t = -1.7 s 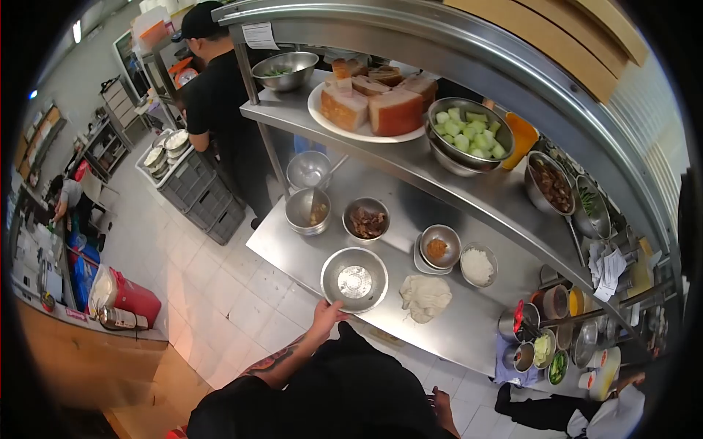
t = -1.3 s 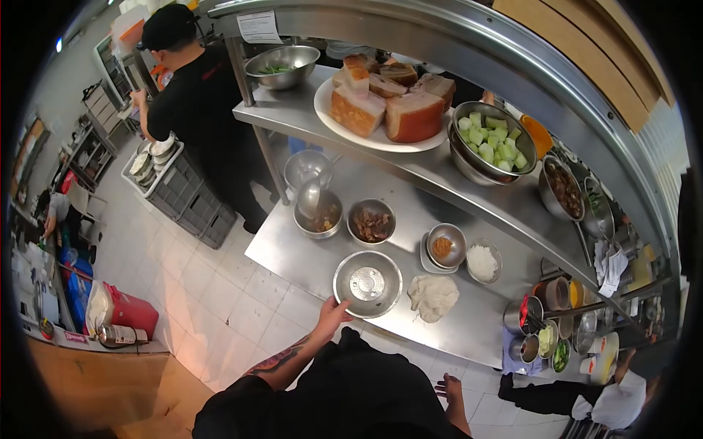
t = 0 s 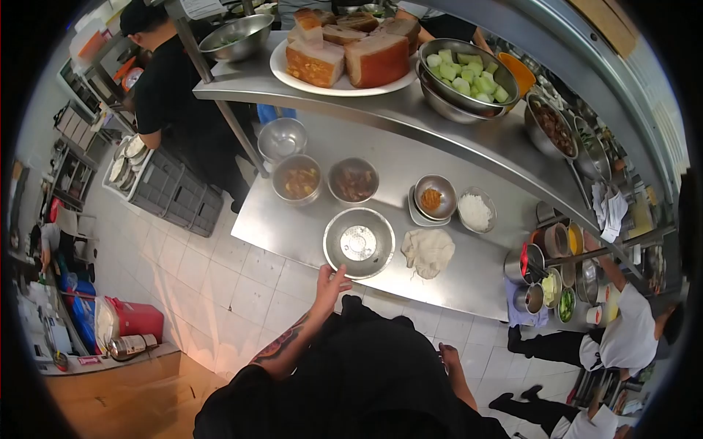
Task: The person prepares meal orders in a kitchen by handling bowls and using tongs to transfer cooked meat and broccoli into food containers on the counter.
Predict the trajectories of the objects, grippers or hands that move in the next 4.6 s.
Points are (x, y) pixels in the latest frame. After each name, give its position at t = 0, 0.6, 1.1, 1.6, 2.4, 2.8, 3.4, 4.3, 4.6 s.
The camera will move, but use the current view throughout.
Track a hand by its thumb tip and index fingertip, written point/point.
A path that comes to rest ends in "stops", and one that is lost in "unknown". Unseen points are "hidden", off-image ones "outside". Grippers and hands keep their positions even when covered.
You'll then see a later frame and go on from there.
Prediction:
steel colander bowl: (358, 243) (359, 243) (359, 243) (359, 243) (359, 242) (362, 242) (362, 242) (368, 244) (383, 253)
left hand: (343, 265)/(340, 263) (346, 262)/(338, 260) (339, 267)/(331, 262) (332, 263)/(327, 256) (341, 259)/(335, 254) (337, 259)/(338, 258) (336, 261)/(338, 256) (330, 239)/(341, 242) (292, 225)/(298, 224)
right hand: (440, 340)/(438, 344) (438, 267)/(446, 264) (428, 252)/(434, 247) (438, 256)/(437, 248) (431, 295)/(436, 281) (420, 304)/(422, 292) (395, 305)/(392, 295) (386, 259)/(394, 253) (396, 270)/(404, 263)

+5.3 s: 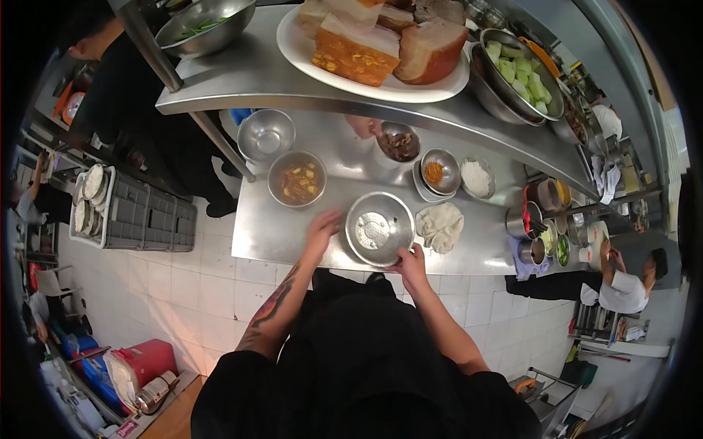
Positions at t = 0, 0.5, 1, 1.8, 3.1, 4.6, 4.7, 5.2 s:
steel colander bowl: (380, 228) (356, 155) (358, 145) stops
off-white wiping cloth: (439, 227) (439, 227) (439, 227) (439, 227) (439, 227) (439, 227) (444, 223) (457, 270)
steel bowl of meat with garlic: (297, 179) (297, 179) (297, 178) (280, 154) (349, 230) (346, 224) stops
empty steel bowl: hidden hidden hidden hidden (378, 104) hidden hidden (420, 217)
left hand: (334, 221)/(335, 208) (285, 242)/(284, 232) (270, 179)/(262, 174) (254, 169)/(254, 173) (332, 245)/(328, 241) (330, 94)/(329, 93) (327, 93)/(327, 92) (400, 222)/(399, 223)
right hand: (399, 247)/(403, 241) (369, 177)/(373, 178) (414, 267)/(409, 264) (461, 270)/(457, 270) (442, 256)/(444, 260) (423, 239)/(422, 240) (449, 232)/(454, 228) (467, 272)/(472, 264)

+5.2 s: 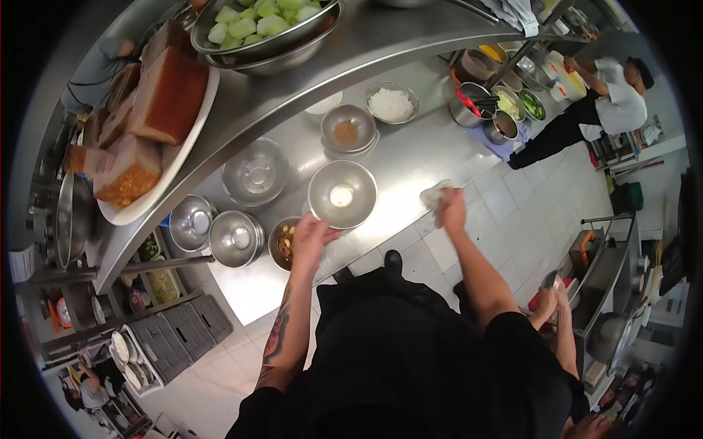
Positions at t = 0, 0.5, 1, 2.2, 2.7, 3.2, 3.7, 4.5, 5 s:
off-white wiping cloth: (436, 199) (387, 201) (398, 187) (471, 191) (463, 243) (462, 239) (435, 195) (492, 260) (489, 216)
empty steel bowl: (342, 194) (396, 194) (400, 189) (403, 176) (403, 176) (403, 176) (403, 176) (403, 176) hidden
empty steel bowl: (234, 238) (234, 238) (234, 238) (234, 238) (232, 236) (228, 234) (448, 202) (428, 170) (403, 170)
left hand: (326, 214)/(328, 215) (381, 210)/(382, 216) (382, 208)/(380, 214) (388, 220)/(391, 224) (215, 248)/(205, 248) (212, 252)/(209, 259) (433, 216)/(429, 218) (423, 187)/(417, 199) (396, 185)/(393, 186)
right hand: (442, 198)/(442, 188) (384, 209)/(378, 196) (403, 197)/(396, 188) (479, 180)/(479, 174) (467, 232)/(465, 228) (468, 229)/(468, 224) (452, 205)/(456, 191) (499, 261)/(496, 252) (493, 211)/(492, 203)

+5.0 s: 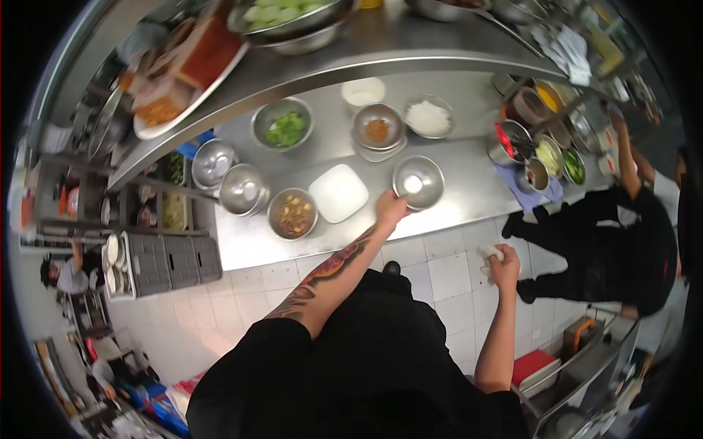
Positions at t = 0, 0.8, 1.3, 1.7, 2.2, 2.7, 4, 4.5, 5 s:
off-white wiping cloth: (490, 259) (433, 184) stops
empty steel bowl: (418, 182) (245, 189) (235, 200) stops
metal tongs: hidden hidden hidden hidden hidden (544, 161) (317, 150) (347, 145) (345, 169)
broccoli floret: hidden hidden hidden hidden hidden hidden (297, 157) (334, 183) (334, 183)
left hand: (406, 194)/(403, 195) (232, 205)/(238, 205) (224, 215)/(229, 214) (223, 220)/(229, 220) (222, 219)/(225, 220) (210, 234)/(206, 231) (253, 263)/(255, 258) (267, 265)/(269, 259) (260, 275)/(260, 270)
right hand: (493, 254)/(495, 246) (360, 201)/(378, 199) (520, 146)/(519, 143) (526, 140)/(525, 138) (542, 142)/(541, 141) (551, 165)/(550, 163) (334, 146)/(333, 139) (356, 149)/(353, 141) (284, 126)/(285, 121)

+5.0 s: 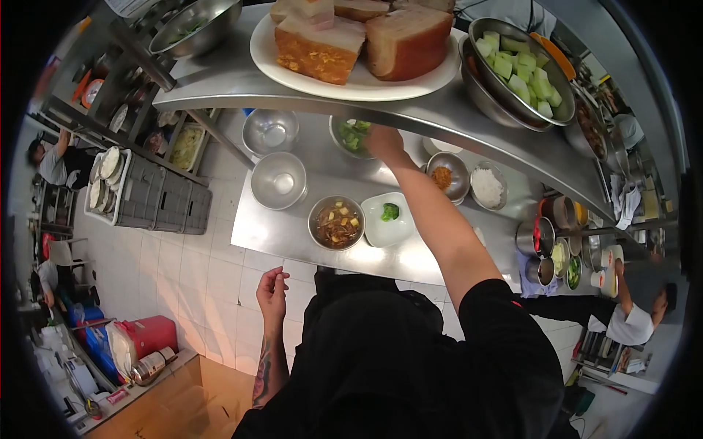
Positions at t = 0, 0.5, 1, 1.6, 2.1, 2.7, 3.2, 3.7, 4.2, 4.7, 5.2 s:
metal tongs: (409, 205) (397, 226) (402, 198) (398, 150) (398, 239) (376, 147) (407, 184) (399, 164) (393, 161) (417, 195) (383, 131)
left hand: (281, 272)/(282, 266) (288, 265)/(290, 260) (294, 260)/(296, 254) (281, 272)/(283, 266) (293, 262)/(295, 256) (288, 265)/(289, 259) (281, 264)/(283, 258) (288, 255)/(291, 249) (281, 269)/(283, 264) (290, 252)/(293, 246) (282, 263)/(285, 257)
right hand: (369, 132)/(369, 127) (410, 235)/(406, 234) (409, 206)/(411, 199) (411, 158)/(408, 157) (410, 244)/(405, 247) (388, 153)/(389, 152) (425, 194)/(420, 184) (408, 171)/(405, 162) (407, 171)/(406, 162) (423, 205)/(428, 200) (390, 131)/(390, 122)

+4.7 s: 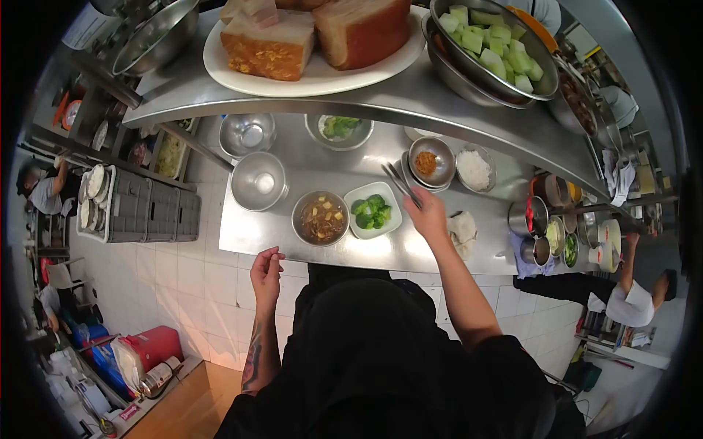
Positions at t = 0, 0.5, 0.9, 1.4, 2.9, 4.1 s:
metal tongs: (400, 183) (360, 121) (388, 183) (388, 159) (350, 134) (380, 176)
right hand: (407, 194)/(412, 188) (367, 120)/(367, 111) (404, 196)/(401, 190) (399, 173)/(403, 165) (358, 140)/(364, 138) (399, 182)/(389, 185)

